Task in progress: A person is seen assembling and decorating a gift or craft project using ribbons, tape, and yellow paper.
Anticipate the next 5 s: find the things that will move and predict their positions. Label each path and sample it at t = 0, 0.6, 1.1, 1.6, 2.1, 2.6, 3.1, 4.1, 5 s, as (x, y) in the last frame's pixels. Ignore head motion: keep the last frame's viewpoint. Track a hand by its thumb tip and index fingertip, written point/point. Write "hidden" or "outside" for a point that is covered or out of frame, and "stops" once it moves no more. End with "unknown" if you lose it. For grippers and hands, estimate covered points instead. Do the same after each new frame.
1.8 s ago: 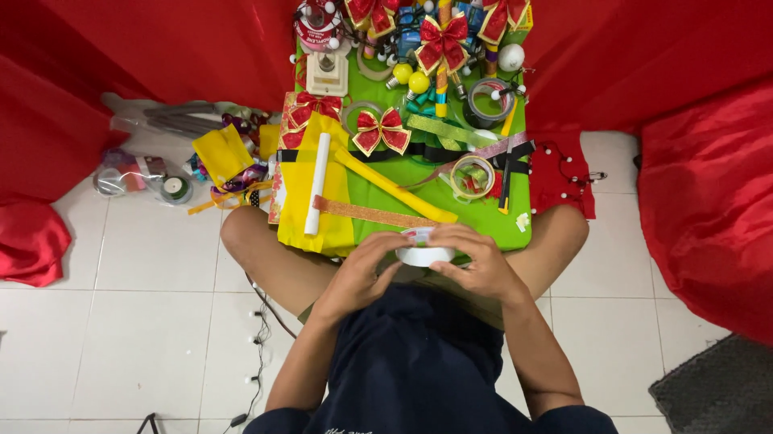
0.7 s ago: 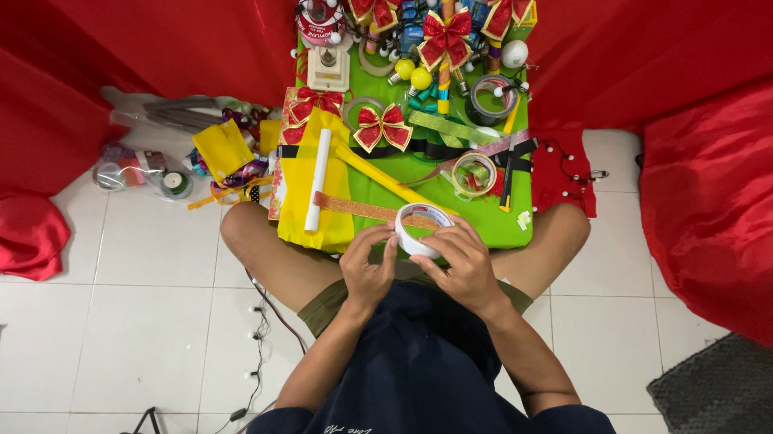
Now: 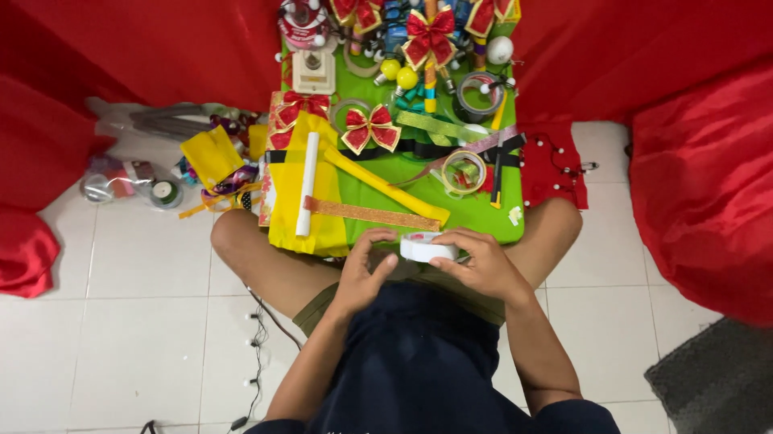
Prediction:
white tape roll: (429, 247) (405, 249) (387, 236) (388, 230) (374, 213) (371, 219) stops
black utility knife: (496, 180) (496, 180) (506, 164) (511, 160) (430, 243) (390, 262) (390, 266) (389, 265) (391, 259)
left hand: (395, 254)/(394, 238) (413, 277)/(411, 260) (399, 262)/(394, 249) (388, 252)/(393, 245) (371, 231)/(380, 233) (376, 246)/(382, 238) (383, 253)/(388, 243) stops
right hand: (433, 261)/(431, 245) (488, 193)/(505, 177) (492, 190)/(505, 172) (501, 179)/(516, 155) (463, 256)/(453, 238) (450, 264)/(440, 250) (444, 263)/(434, 251) (440, 261)/(430, 249) (434, 257)/(427, 246)

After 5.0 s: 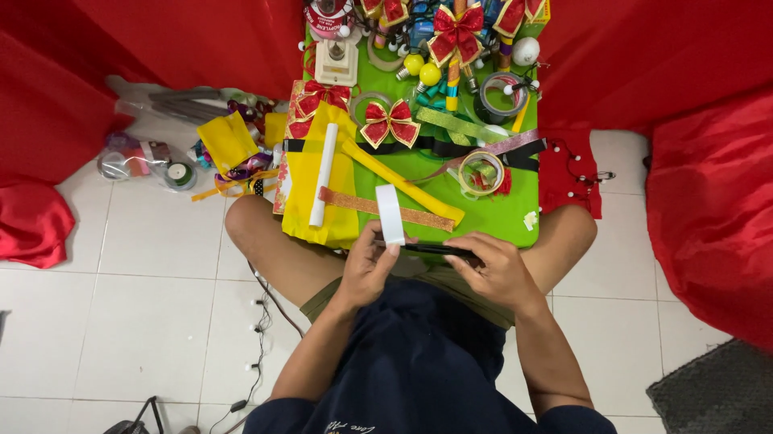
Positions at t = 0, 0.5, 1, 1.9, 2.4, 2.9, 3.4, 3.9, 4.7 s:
white tape roll: (390, 216) (385, 213) (389, 215) (382, 212) (387, 214) (363, 209) (365, 217) (382, 222) (486, 176)
black utility knife: (432, 248) (432, 247) (431, 247) (435, 245) (430, 245) (511, 207) (525, 187) (513, 187) (513, 197)
left hand: (395, 246)/(401, 236) (390, 243)/(396, 234) (395, 244)/(400, 234) (388, 239)/(395, 230) (393, 243)/(400, 233) (368, 236)/(374, 225) (368, 241)/(373, 232) (386, 247)/(390, 235) (349, 229)/(368, 217)
right hand: (448, 254)/(442, 243) (449, 254)/(442, 244) (445, 254)/(439, 244) (452, 252)/(446, 242) (446, 253)/(442, 241) (508, 220)/(519, 204) (522, 205)/(531, 195) (503, 206)/(523, 191) (505, 182)/(512, 170)

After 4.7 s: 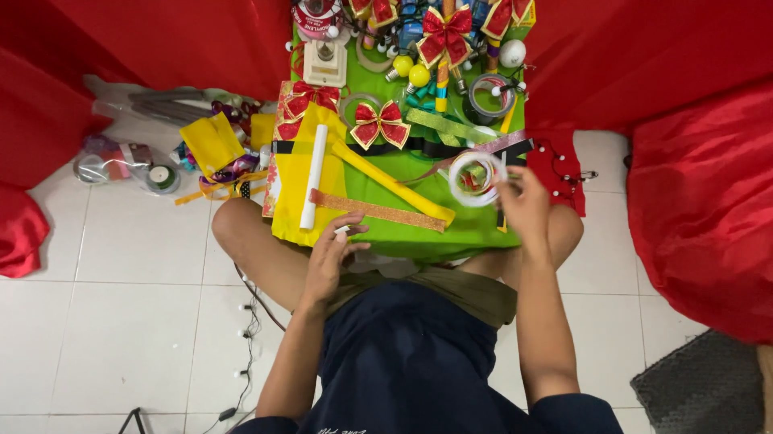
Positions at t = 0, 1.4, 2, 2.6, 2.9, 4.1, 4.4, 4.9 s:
orange glitter ribbon strip: (377, 211) (377, 211) (377, 211) (374, 216) (380, 223) (384, 277) (372, 267) (363, 264)
small white tape piece: (342, 230) (401, 243) (450, 222) (488, 226) (484, 228) (431, 268) (401, 315) (420, 299)
left hand: (342, 233)/(361, 221) (401, 246)/(402, 239) (415, 246)/(413, 227) (424, 230)/(421, 213) (427, 227)/(439, 219) (403, 240)/(402, 238) (362, 213)/(361, 216) (309, 210)/(311, 208)
right hand: (495, 184)/(503, 172) (413, 247)/(410, 237) (459, 226)/(457, 223) (495, 229)/(493, 224) (493, 230)/(490, 227) (444, 262)/(438, 259) (404, 307)/(392, 283) (423, 292)/(392, 292)

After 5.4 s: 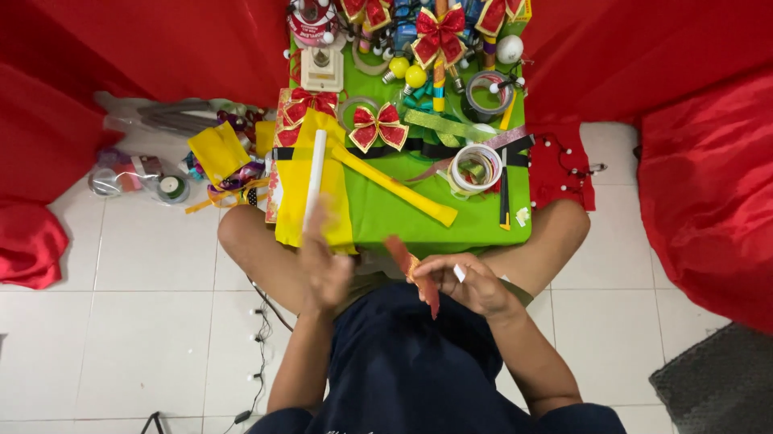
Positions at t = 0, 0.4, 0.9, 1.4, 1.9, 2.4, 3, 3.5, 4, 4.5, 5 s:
orange glitter ribbon strip: (413, 272) (439, 290) (420, 268) (414, 282) (411, 289) stops
small white tape piece: (459, 272) (467, 244) (463, 246) (441, 259) (428, 260) stops
left hand: (343, 241)/(328, 202) (438, 292)/(447, 289) (422, 260)/(425, 253) (423, 265)/(423, 252) (420, 271)/(424, 253) (422, 273)/(424, 255) (422, 275)/(425, 258) (422, 275)/(425, 257) (422, 274)/(425, 255) (421, 263)/(426, 252) (422, 261)/(425, 260)
right hand: (462, 266)/(418, 273) (468, 247)/(431, 252) (466, 244)/(433, 241) (452, 257)/(451, 249) (437, 264)/(435, 266) (439, 267)/(434, 269) (439, 263)/(435, 270) (439, 263)/(433, 269) (440, 266)/(433, 267) stops

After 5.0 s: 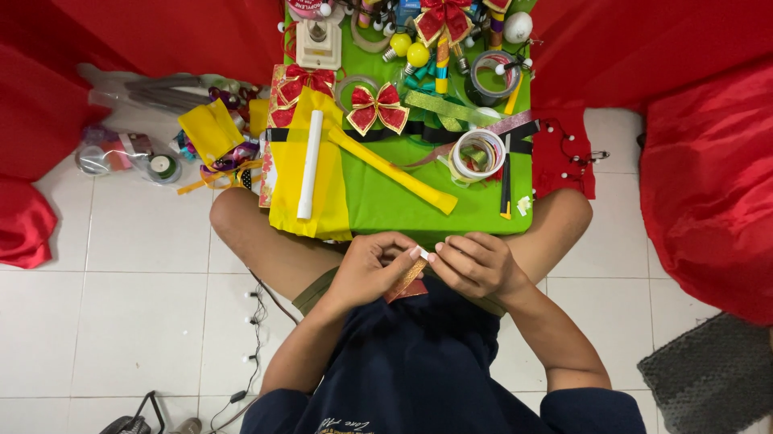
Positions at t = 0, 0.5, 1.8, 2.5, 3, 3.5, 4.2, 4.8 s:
orange glitter ribbon strip: (405, 280) (404, 278) (413, 273) (411, 271) (402, 262) (406, 223) (402, 145) (420, 156)
left hand: (419, 250)/(422, 249) (416, 249)/(418, 249) (415, 246)/(415, 243) (417, 245)/(416, 237) (413, 225)/(411, 219) (422, 184)/(419, 181) (415, 110)/(411, 115) (425, 118)/(422, 130)
right hand: (438, 261)/(427, 258) (442, 259)/(440, 249) (423, 244)/(422, 246) (421, 238)/(419, 238) (421, 217)/(419, 221) (428, 177)/(426, 183) (417, 110)/(415, 119) (428, 123)/(427, 125)

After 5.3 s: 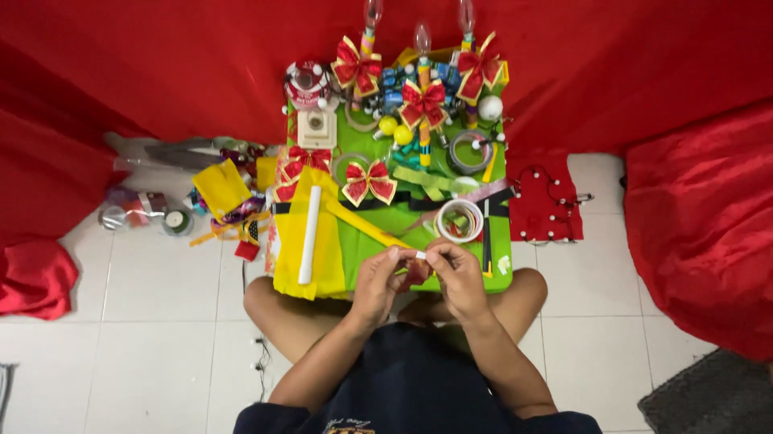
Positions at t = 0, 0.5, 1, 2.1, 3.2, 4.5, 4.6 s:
left hand: (399, 250)/(420, 253) (410, 262)/(411, 262) stops
right hand: (430, 253)/(429, 256) (430, 260)/(425, 250) (410, 267)/(426, 242) (420, 273)/(432, 240) (415, 265)/(435, 249) (412, 270)/(429, 252) (409, 270)/(427, 253)

